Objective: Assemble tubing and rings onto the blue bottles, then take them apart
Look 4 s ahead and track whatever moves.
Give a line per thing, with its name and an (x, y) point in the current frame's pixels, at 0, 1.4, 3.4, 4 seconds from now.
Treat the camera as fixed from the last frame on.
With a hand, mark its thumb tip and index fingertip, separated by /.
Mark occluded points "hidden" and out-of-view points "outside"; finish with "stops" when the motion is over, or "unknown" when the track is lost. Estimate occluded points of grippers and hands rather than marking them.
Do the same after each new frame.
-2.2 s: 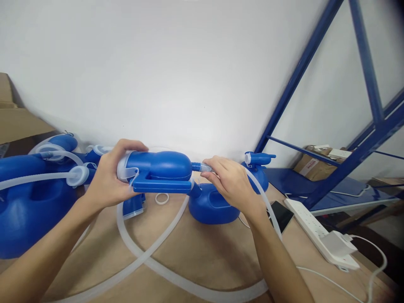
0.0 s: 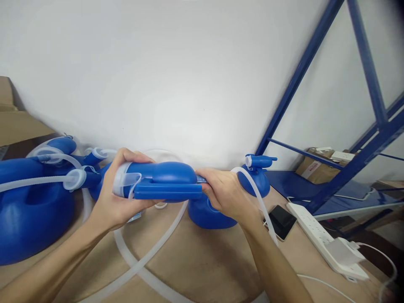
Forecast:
blue funnel cup with handle and white lid: (159, 180) (158, 174) (185, 174) (186, 171)
blue funnel cup with handle and white lid: (134, 217) (134, 217) (132, 200) (120, 162)
translucent corrugated tube with cap: (128, 276) (128, 276) (128, 276) (117, 276)
left hand: (164, 194)/(146, 166) (160, 186)/(145, 161) (137, 183)/(134, 183) (114, 146)/(108, 147)
right hand: (197, 184)/(190, 175) (200, 180)/(195, 169) (208, 170)/(202, 174) (208, 167)/(202, 162)

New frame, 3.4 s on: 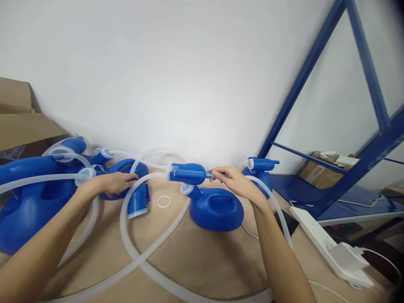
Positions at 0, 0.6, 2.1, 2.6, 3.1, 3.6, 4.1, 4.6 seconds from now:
blue funnel cup with handle and white lid: (188, 174) (189, 172) (180, 179) (179, 182) (178, 184) (177, 184) (177, 183) (198, 156)
translucent corrugated tube with cap: (180, 291) (178, 292) (170, 292) (169, 292) (168, 290) (168, 292) (168, 291) (165, 288)
blue funnel cup with handle and white lid: (138, 199) (127, 162) (110, 167) (113, 170) (115, 172) (118, 167) (118, 164) (116, 163)
translucent corrugated tube with cap: (129, 268) (126, 265) (122, 260) stops
left hand: (142, 183)/(139, 183) (122, 147)/(116, 148) (124, 151)/(102, 148) unknown
right hand: (211, 171)/(205, 174) (211, 168)/(205, 163) (196, 181)/(194, 181) (196, 182)/(193, 182) (196, 181)/(193, 181) (196, 182)/(193, 181) (197, 182)/(193, 181) (218, 160)/(213, 158)

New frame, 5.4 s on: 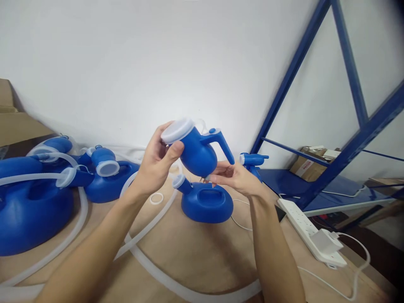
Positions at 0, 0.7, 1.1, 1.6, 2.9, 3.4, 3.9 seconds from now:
blue funnel cup with handle and white lid: (194, 148) (192, 147) (200, 173) (206, 177) (201, 153) (201, 153) hidden
translucent corrugated tube with cap: (183, 292) (182, 276) (193, 288) (195, 288) (200, 269) stops
blue bottle with handle: (254, 174) (254, 174) (254, 174) (254, 174) (244, 179) (251, 165) (224, 176)
blue funnel cup with handle and white lid: (253, 159) (253, 159) (253, 159) (253, 159) (251, 160) (273, 153) (249, 156)
small white ring: (156, 198) (156, 198) (156, 198) (156, 198) (158, 202) (159, 197) (185, 151)
left hand: (180, 143)/(180, 126) (188, 125)/(172, 126) (202, 152)/(195, 154) (211, 160)/(199, 172) (168, 204)/(164, 194) (164, 199)/(167, 191) (189, 153)/(189, 141)
right hand: (207, 181)/(201, 176) (204, 172)/(209, 188) (205, 213)/(219, 209) (222, 211)/(210, 198) (247, 171)/(255, 173) (262, 163)/(265, 163) (237, 166)/(242, 164)

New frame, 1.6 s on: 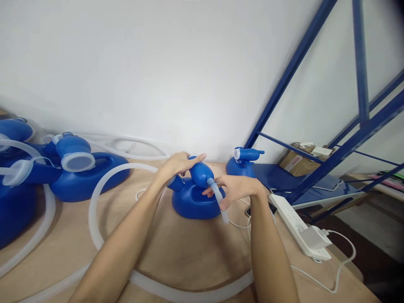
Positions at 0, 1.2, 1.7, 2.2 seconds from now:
blue funnel cup with handle and white lid: (199, 173) (194, 145) (194, 145) hidden
translucent corrugated tube with cap: (183, 296) (190, 274) stops
blue bottle with handle: (241, 169) (238, 174) (246, 160) (219, 172)
blue funnel cup with handle and white lid: (247, 154) (247, 155) (272, 148) (251, 152)
small white ring: (141, 195) (145, 199) (146, 194) (176, 143)
left hand: (206, 154)/(192, 167) (157, 202)/(153, 190) (151, 196)/(155, 187) (180, 146)/(181, 131)
right hand: (217, 213)/(204, 196) (242, 166)/(248, 168) (258, 159)/(262, 158) (235, 162)/(239, 159)

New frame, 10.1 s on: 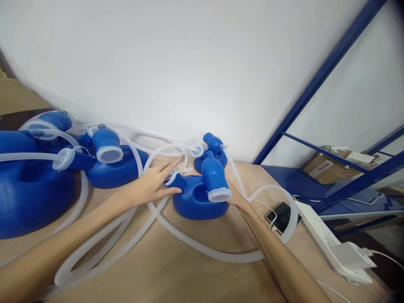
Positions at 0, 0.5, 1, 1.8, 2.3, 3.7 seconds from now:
translucent corrugated tube with cap: (95, 242) (100, 255) (109, 260) (104, 250) (108, 250) (112, 251)
left hand: (181, 192)/(181, 159) (182, 185)/(179, 161) (178, 175)/(172, 174) (183, 177)/(183, 175) (184, 177)/(181, 176) (183, 177)/(180, 178)

